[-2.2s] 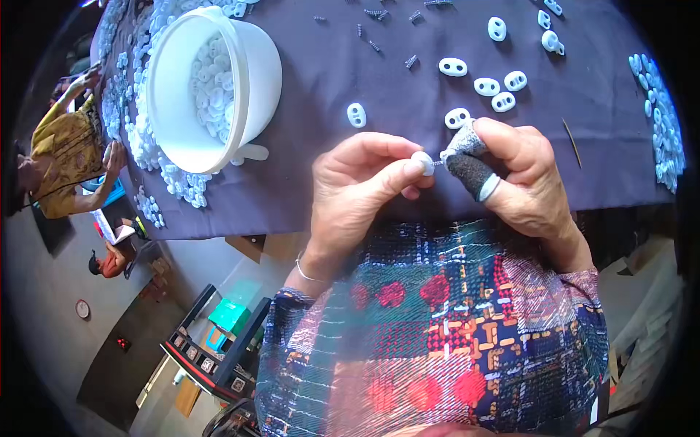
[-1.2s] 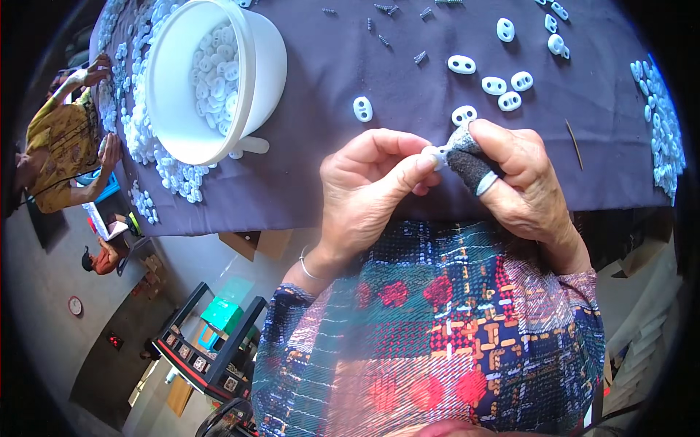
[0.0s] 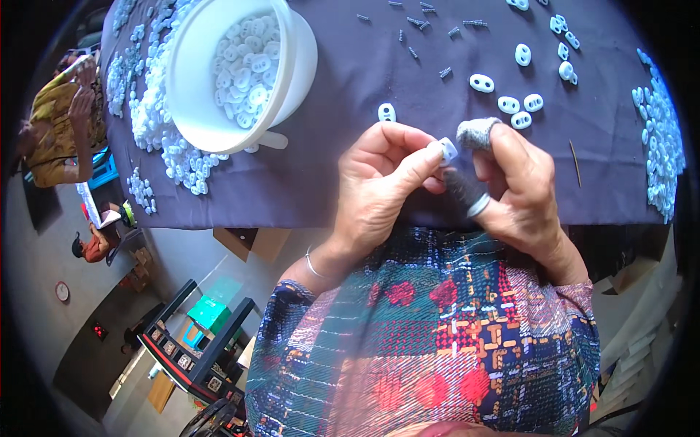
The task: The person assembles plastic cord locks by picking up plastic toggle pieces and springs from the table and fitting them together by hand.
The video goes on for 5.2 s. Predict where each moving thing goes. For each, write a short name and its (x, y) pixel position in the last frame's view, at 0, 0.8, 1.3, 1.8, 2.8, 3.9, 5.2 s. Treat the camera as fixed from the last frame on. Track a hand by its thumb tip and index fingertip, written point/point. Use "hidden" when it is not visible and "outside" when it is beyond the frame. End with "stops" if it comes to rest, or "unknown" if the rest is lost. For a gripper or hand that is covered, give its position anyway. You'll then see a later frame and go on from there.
white oval cord lock housing: (446, 151) (453, 159) (451, 168) (448, 174) (220, 79) hidden hidden
small metal spring: (445, 73) (445, 73) (445, 73) (445, 73) (445, 73) (438, 67) (434, 94)
left hand: (434, 147)/(428, 141) (444, 153)/(439, 149) (442, 167)/(443, 166) (441, 175)/(440, 175) (201, 90)/(192, 91) (422, 74)/(416, 65) (411, 104)/(417, 83)
right hand: (454, 184)/(464, 141) (448, 180)/(468, 163) (447, 182)/(466, 169) (445, 191)/(452, 163) (480, 173)/(485, 141) (455, 184)/(463, 162) (481, 173)/(488, 155)

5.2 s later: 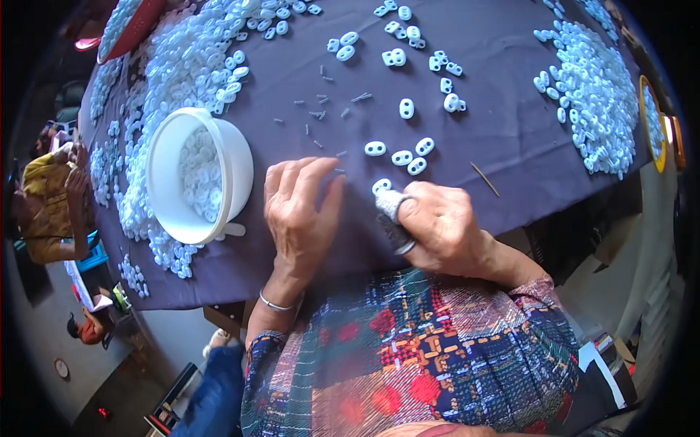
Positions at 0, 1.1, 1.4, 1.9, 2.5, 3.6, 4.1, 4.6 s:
small white cord lock plunger: (446, 85) hidden hidden (373, 215) (355, 212) (407, 193) (418, 187) (384, 198)
small metal spring: (340, 170) (340, 170) (340, 170) (340, 170) (340, 170) (340, 170) (340, 169) (365, 200)
left hand: (332, 179)/(330, 163) (363, 228)/(359, 221) (364, 228)/(358, 222) (364, 222)/(356, 204) (342, 217)/(344, 208) (338, 192)/(328, 180) (335, 175)/(332, 169) (359, 205)/(350, 184)
right hand: (396, 221)/(391, 206) (445, 132)/(437, 113) (442, 140)/(434, 117) (387, 219)/(381, 202) (370, 227)/(365, 208) (418, 203)/(416, 187) (436, 198)/(433, 181) (397, 204)/(395, 185)

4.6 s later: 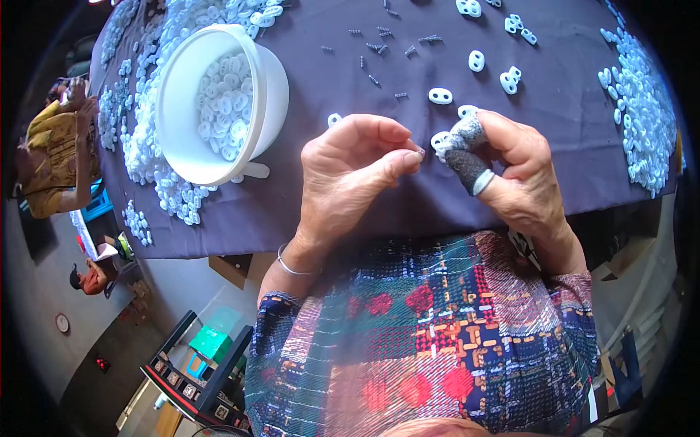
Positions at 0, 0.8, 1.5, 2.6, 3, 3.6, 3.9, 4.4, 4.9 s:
small white cord lock plunger: (442, 154) (429, 152) (433, 144) (429, 146) (425, 168) (448, 160) (450, 144) (480, 130) (469, 142)
small metal spring: (421, 152) (421, 153) (422, 146) (419, 149) (425, 152) (434, 157) (437, 141) (469, 124) (457, 138)
left hand: (413, 157)/(402, 132) (417, 160)/(407, 132) (399, 139)/(391, 122) (419, 156)/(410, 151) (420, 169)/(411, 168) (418, 185)/(403, 155) (410, 165)/(399, 152) (405, 158)/(402, 148) (424, 161)/(425, 148)
right hand: (455, 164)/(455, 142) (447, 163)/(450, 146) (438, 155)/(441, 148) (436, 150)/(441, 150) (435, 175)/(439, 168) (456, 170)/(455, 165) (457, 147)/(458, 142) (500, 153)/(493, 123) (483, 158)/(472, 123)

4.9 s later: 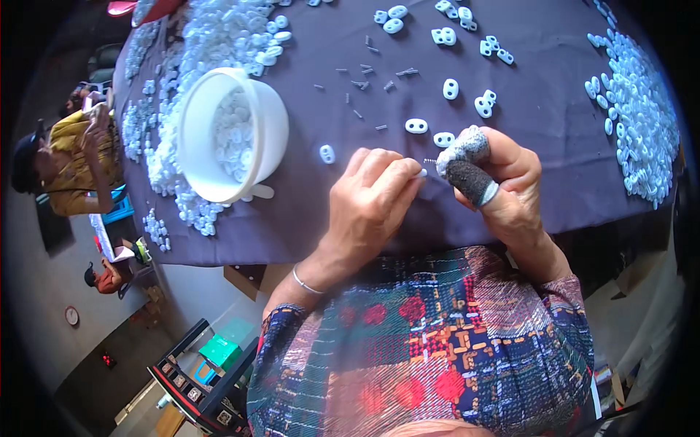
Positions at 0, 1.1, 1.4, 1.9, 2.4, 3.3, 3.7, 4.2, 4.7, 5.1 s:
white oval cord lock housing: (421, 173) (393, 188) (401, 187) (400, 186) (398, 187) (397, 173) (397, 176) (404, 182) (403, 182) (398, 183)
small white cord lock plunger: (443, 165) (418, 184) (415, 183) (414, 184) (414, 186) (410, 168) hidden hidden hidden hidden
small metal spring: (430, 162) (409, 186) hidden hidden hidden hidden hidden hidden hidden hidden
left hand: (413, 182)/(412, 171) (389, 185)/(394, 175) (397, 188)/(400, 176) (400, 186)/(401, 175) (401, 190)/(401, 180) (392, 170)/(392, 167) (393, 173)/(396, 174) (404, 181)/(401, 181) (405, 180)/(402, 180) (399, 184)/(397, 181)
right hand: (455, 179)/(447, 147) (426, 194)/(430, 188) (423, 195)/(431, 189) (426, 193)/(430, 188) (424, 193)/(427, 190) (410, 190)/(418, 165) (411, 190)/(419, 169) (424, 200)/(429, 176) (419, 196)/(427, 183) (418, 201)/(417, 185)

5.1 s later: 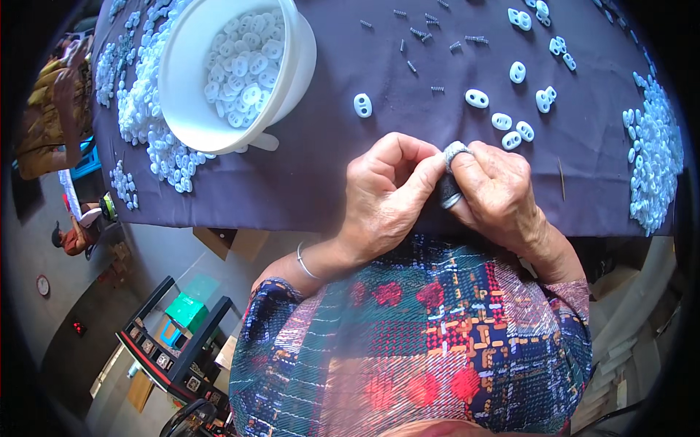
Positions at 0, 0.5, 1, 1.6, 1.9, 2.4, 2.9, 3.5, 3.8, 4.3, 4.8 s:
white oval cord lock housing: (447, 160) (411, 170) hidden hidden hidden hidden hidden hidden hidden hidden hidden
white oval cord lock housing: (477, 98) (477, 98) (477, 98) (476, 98) (480, 148) (469, 135) hidden hidden hidden (467, 136) (467, 136)
white oval cord lock housing: (542, 102) hidden hidden (533, 95) (541, 102) (509, 98) stops
small white cord lock plunger: (550, 94) (550, 94) (550, 94) (534, 104) (525, 111) (508, 122) (465, 133) (466, 162) (465, 143) (466, 150) (491, 128)
left hand: (441, 159)/(437, 155) (393, 165)/(393, 159) (301, 83)/(281, 64) (465, 101)/(465, 89) (465, 151)/(466, 142) (460, 148)/(465, 130) (460, 145)/(455, 135) (460, 150)/(463, 171) (458, 156)/(460, 161) (454, 158)/(453, 154) (430, 100)/(428, 89)
right hand: (451, 180)/(459, 165) (515, 125)/(517, 100) (529, 132)/(534, 111) (559, 105)/(558, 81) (564, 123)/(563, 101) (517, 130)/(518, 118) (477, 146)/(475, 131) (475, 169)/(478, 137) (473, 150)/(477, 135) (473, 163)/(482, 146) (495, 147)/(512, 124)

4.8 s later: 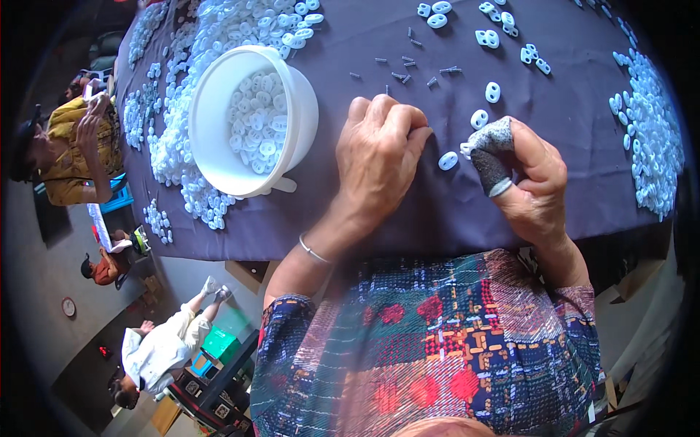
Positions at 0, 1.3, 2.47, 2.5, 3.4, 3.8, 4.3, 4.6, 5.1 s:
small white cord lock plunger: (466, 150) (446, 165) stops
small metal spring: (430, 129) (441, 165) stops
left hand: (418, 133)/(413, 124) (436, 176)/(428, 149) (428, 165)/(425, 145) (431, 167)/(426, 150) (435, 169)/(427, 166) (436, 172)/(429, 165) (436, 170)/(430, 165) (435, 169)/(428, 164) (435, 165)/(426, 159)
right hand: (475, 166)/(485, 142) (460, 177)/(464, 162) (454, 167)/(452, 159) (454, 169)/(452, 161) (449, 172)/(454, 159) (454, 169)/(458, 162) (458, 173)/(456, 158) (460, 174)/(455, 158) (456, 168)/(456, 157)

